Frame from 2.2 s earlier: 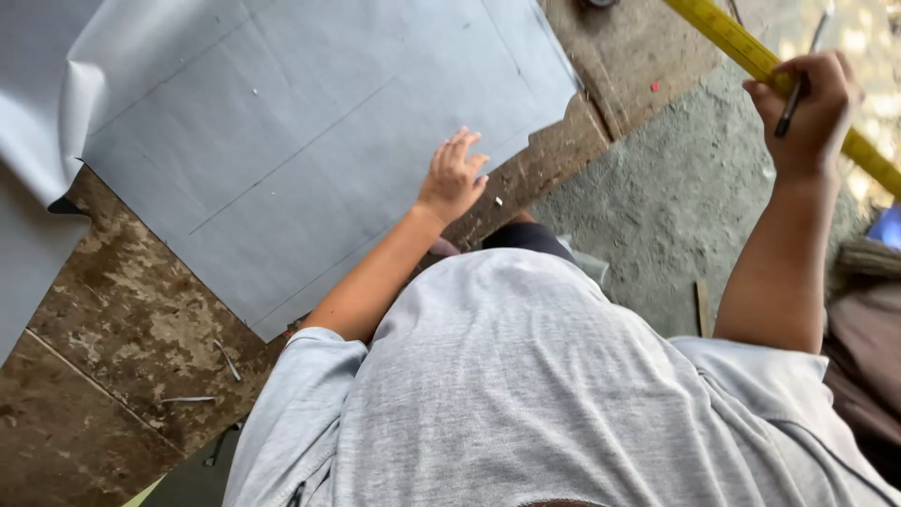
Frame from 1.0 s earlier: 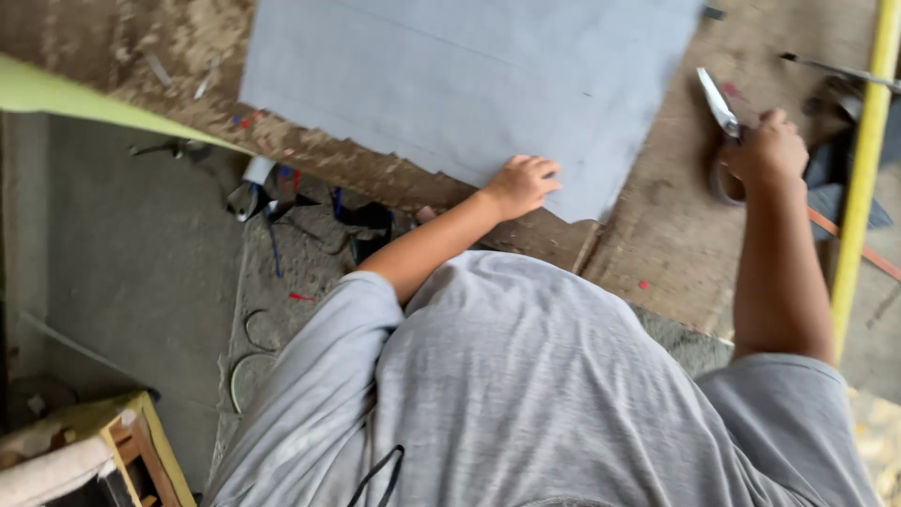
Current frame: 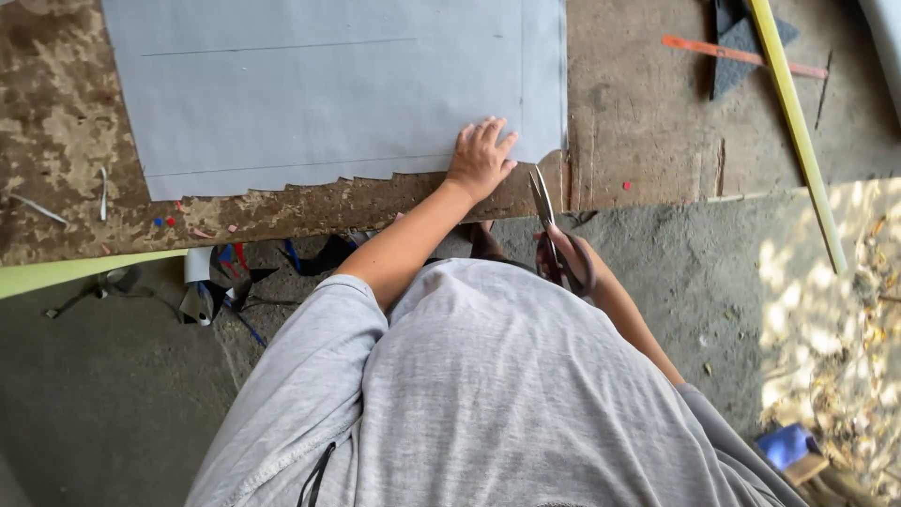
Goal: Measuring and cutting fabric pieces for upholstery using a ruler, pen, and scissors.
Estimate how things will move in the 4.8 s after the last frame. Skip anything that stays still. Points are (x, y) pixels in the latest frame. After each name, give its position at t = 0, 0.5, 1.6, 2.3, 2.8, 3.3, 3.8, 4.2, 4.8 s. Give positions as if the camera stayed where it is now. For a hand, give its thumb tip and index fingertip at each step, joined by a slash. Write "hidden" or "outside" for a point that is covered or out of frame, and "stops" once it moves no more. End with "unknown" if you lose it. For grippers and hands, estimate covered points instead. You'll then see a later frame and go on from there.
large scissors with brown handles: (549, 225) (528, 188) (533, 179) (534, 133) (534, 101) (532, 57) (519, 35) (540, 94) (561, 205)
large gray fabric sheet: (345, 70) (337, 69) (346, 98) (346, 102) (343, 95) (340, 99) (341, 100) (405, 134) (480, 104)
left hand: (512, 163)/(515, 135) (520, 155)/(515, 161) (522, 197)/(515, 202) (524, 208)/(514, 211) (519, 208)/(515, 207) (518, 210)/(516, 209) (506, 212)/(504, 219) (488, 227)/(476, 229) (505, 212)/(504, 219)
right hand: (549, 223)/(534, 244) (516, 189)/(514, 211) (528, 170)/(526, 194) (520, 123)/(523, 144) (523, 94)/(529, 121) (514, 45)/(524, 65) (489, 18)/(517, 34) (533, 98)/(533, 114) (561, 229)/(557, 214)

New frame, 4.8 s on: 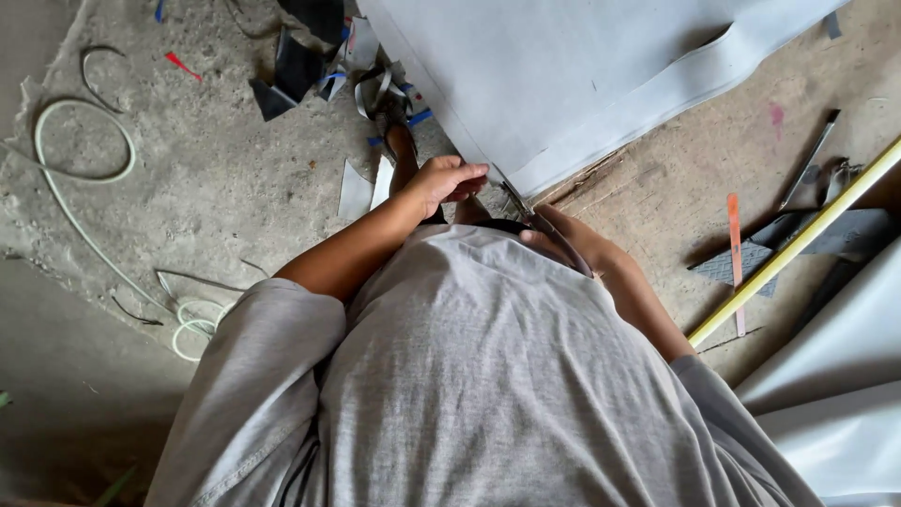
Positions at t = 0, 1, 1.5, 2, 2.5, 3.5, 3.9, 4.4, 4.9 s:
large scissors with brown handles: (532, 218) (483, 178) (445, 126) (409, 82) (380, 51) outside outside outside (748, 102)
large gray fabric sheet: (577, 70) (598, 19) outside outside outside outside outside outside outside
narrow jagged fabric offcut: hidden (442, 137) (429, 131) (399, 97) (373, 36) outside outside hidden hidden
left hand: (488, 170)/(480, 173) (483, 181)/(472, 191) (467, 209)/(454, 208) (437, 192)/(433, 177) (378, 47)/(376, 47) (315, 93)/(317, 98) (291, 130)/(294, 136) (377, 97)/(375, 88) (654, 89)/(682, 68)
right hand: (511, 234)/(520, 220) (461, 182)/(475, 190) (423, 126)/(443, 140) (384, 81)/(414, 104) (354, 60)/(391, 89) outside outside outside (737, 106)/(722, 127)

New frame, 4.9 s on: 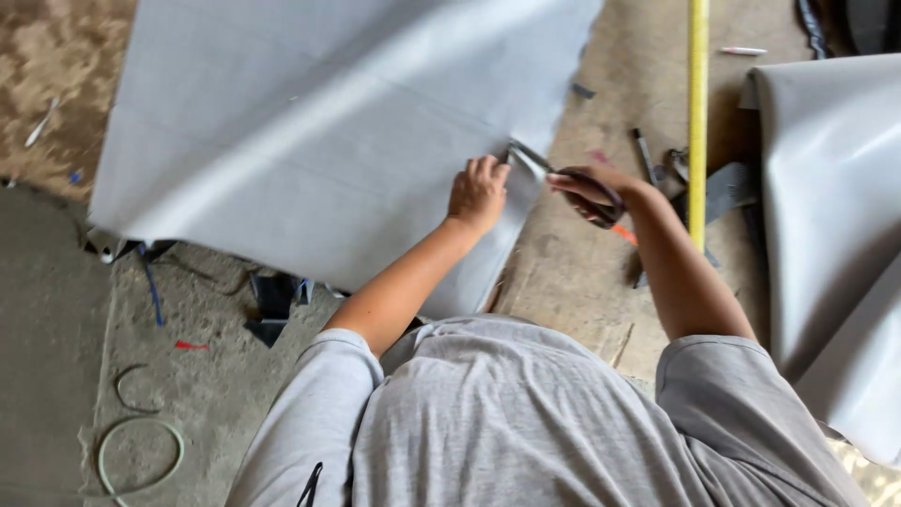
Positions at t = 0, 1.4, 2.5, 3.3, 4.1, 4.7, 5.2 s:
large scissors with brown handles: (555, 173) (530, 147) (420, 125) (264, 82) (118, 39) (590, 153) (518, 255)
large gray fabric sheet: (359, 113) (378, 125) (283, 147) outside stops
gray and black fabric strip: hidden hidden hidden hidden hidden (240, 238) (254, 97)
gray fabric strip: hidden hidden hidden hidden hidden (345, 158) (398, 93)
left hand: (501, 190)/(506, 169) (503, 183)/(502, 182) (489, 227)/(494, 209) (469, 274)/(469, 270) (455, 291)/(450, 298) (479, 151)/(476, 170) outside
right hand: (548, 181)/(554, 194) (522, 166)/(534, 162) (411, 146)/(436, 140) (248, 101)/(292, 98) (94, 54)/(155, 57) (577, 156)/(575, 170) (501, 270)/(510, 269)

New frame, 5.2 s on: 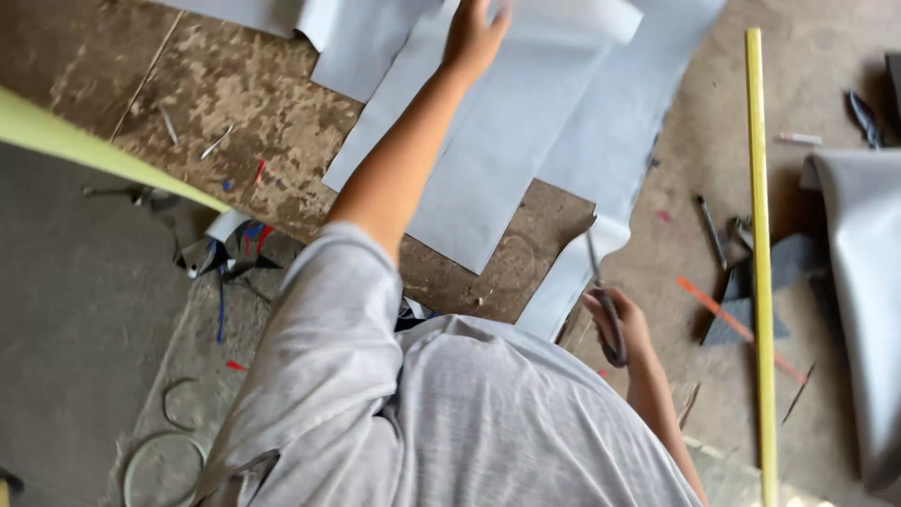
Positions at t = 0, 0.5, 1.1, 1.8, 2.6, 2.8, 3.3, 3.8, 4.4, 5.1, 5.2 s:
large scissors with brown handles: (600, 286) (421, 305) (419, 304) (415, 297) (430, 271) (432, 261) (436, 234) (430, 205) (446, 163) (452, 111) (456, 102)
gray and black fabric strip: (394, 134) (399, 134) (415, 163) (400, 184) (397, 180) (398, 177) (395, 167) (390, 165) (387, 144) (381, 110) (384, 105)
gray fabric strip: (507, 141) (492, 176) (506, 204) (489, 227) (487, 219) (487, 214) (487, 198) (485, 191) (478, 130) stops
left hand: (514, 7)/outside (389, 236)/(395, 217) (428, 253)/(421, 253) (417, 266)/(416, 268) (406, 279)/(398, 282) (405, 283)/(396, 285) (394, 292)/(390, 288) (383, 291)/(383, 289) (371, 283)/(376, 282) (358, 260)/(362, 258) (358, 264)/(361, 260)
right hand: (583, 297)/(589, 300) (410, 300)/(413, 321) (408, 293)/(407, 309) (403, 285)/(402, 306) (427, 262)/(423, 285) (422, 248)/(424, 276) (424, 221)/(425, 251) (409, 185)/(423, 208) (428, 143)/(438, 166) (438, 91)/(442, 127) (442, 80)/(446, 114)

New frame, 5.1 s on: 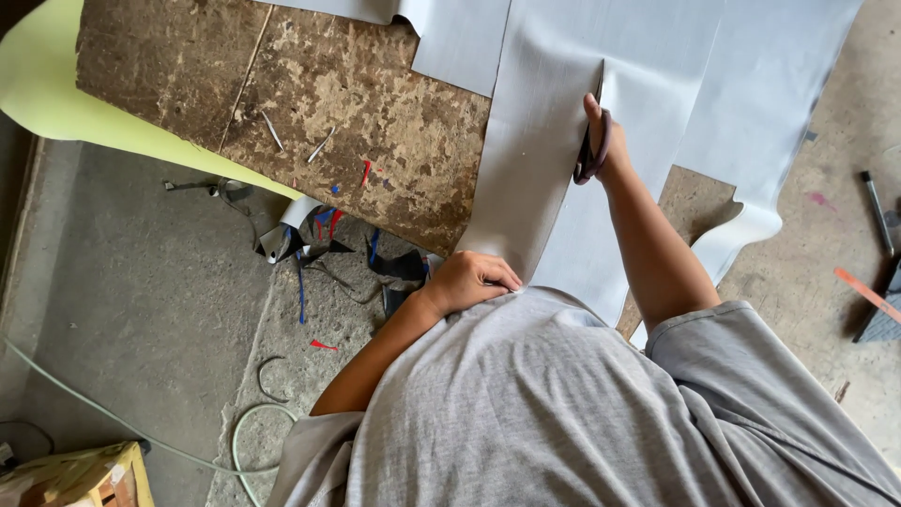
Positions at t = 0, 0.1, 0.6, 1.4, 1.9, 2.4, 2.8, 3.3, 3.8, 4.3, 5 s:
large scissors with brown handles: (597, 113) (600, 101) (613, 64) (610, 12) outside outside (484, 173) (453, 228) (511, 223) (524, 249) (547, 266)
gray and black fabric strip: (535, 127) (539, 120) (546, 114) (550, 92) (551, 86) (528, 100) (519, 133) (401, 221) (417, 262) (429, 274) (444, 273)
left hand: (512, 290)/(517, 289) (512, 294)/(517, 292) (508, 290)/(517, 285) (513, 284)/(522, 274) (518, 281)/(527, 277) (483, 238)/(480, 232) (448, 205)/(404, 166) (370, 280)/(393, 218) (416, 263)/(384, 256) (420, 278)/(409, 261) (431, 256)/(417, 241)
right hand: (586, 93)/(579, 130) (591, 80)/(580, 112) (601, 40)/(599, 82) outside/(597, 42) outside/(595, 4) (581, 0)/(572, 5) (468, 205)/(474, 165) (413, 262)/(425, 213) (435, 278)/(487, 196) (461, 268)/(498, 221) (479, 276)/(520, 236)

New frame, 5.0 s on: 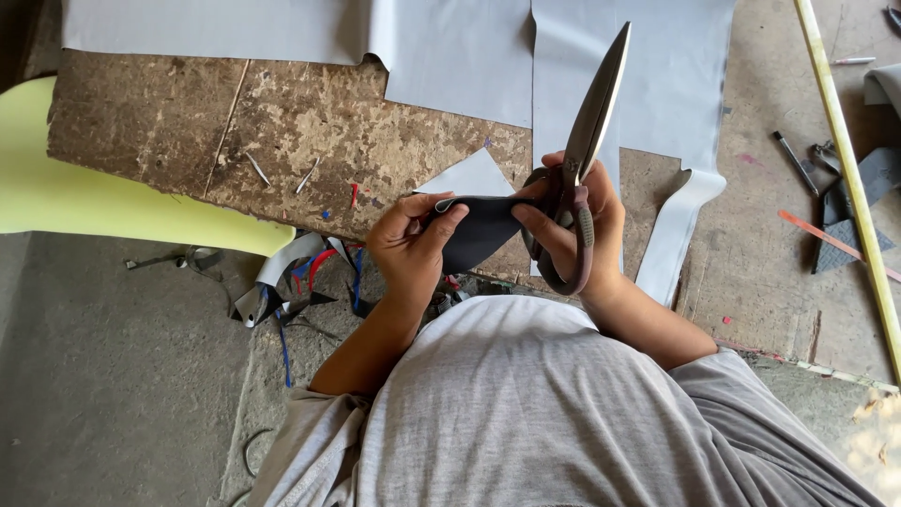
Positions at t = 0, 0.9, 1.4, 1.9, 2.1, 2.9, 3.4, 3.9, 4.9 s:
large scissors with brown handles: (572, 183) (517, 222) (520, 197) (558, 86) (496, 140) (568, 121) (462, 187) (502, 179) (505, 192)
gray and black fabric strip: (476, 218) (444, 247) (452, 244) (444, 155) (437, 106) (465, 174) (411, 227) (397, 257) (405, 257)
left hand: (458, 211)/(443, 199) (465, 221)/(467, 212) (479, 238)/(478, 235) (424, 264)/(420, 214) (407, 179)/(328, 95) (415, 201)/(401, 182) (395, 251)/(384, 181) (404, 264)/(374, 261) (413, 244)/(387, 227)
right hand: (511, 207)/(543, 162) (496, 258)/(508, 201) (512, 189)/(498, 215) (501, 105)/(528, 89) (463, 178)/(484, 126) (523, 124)/(550, 108) (411, 262)/(417, 196) (431, 251)/(472, 173) (441, 228)/(473, 188)

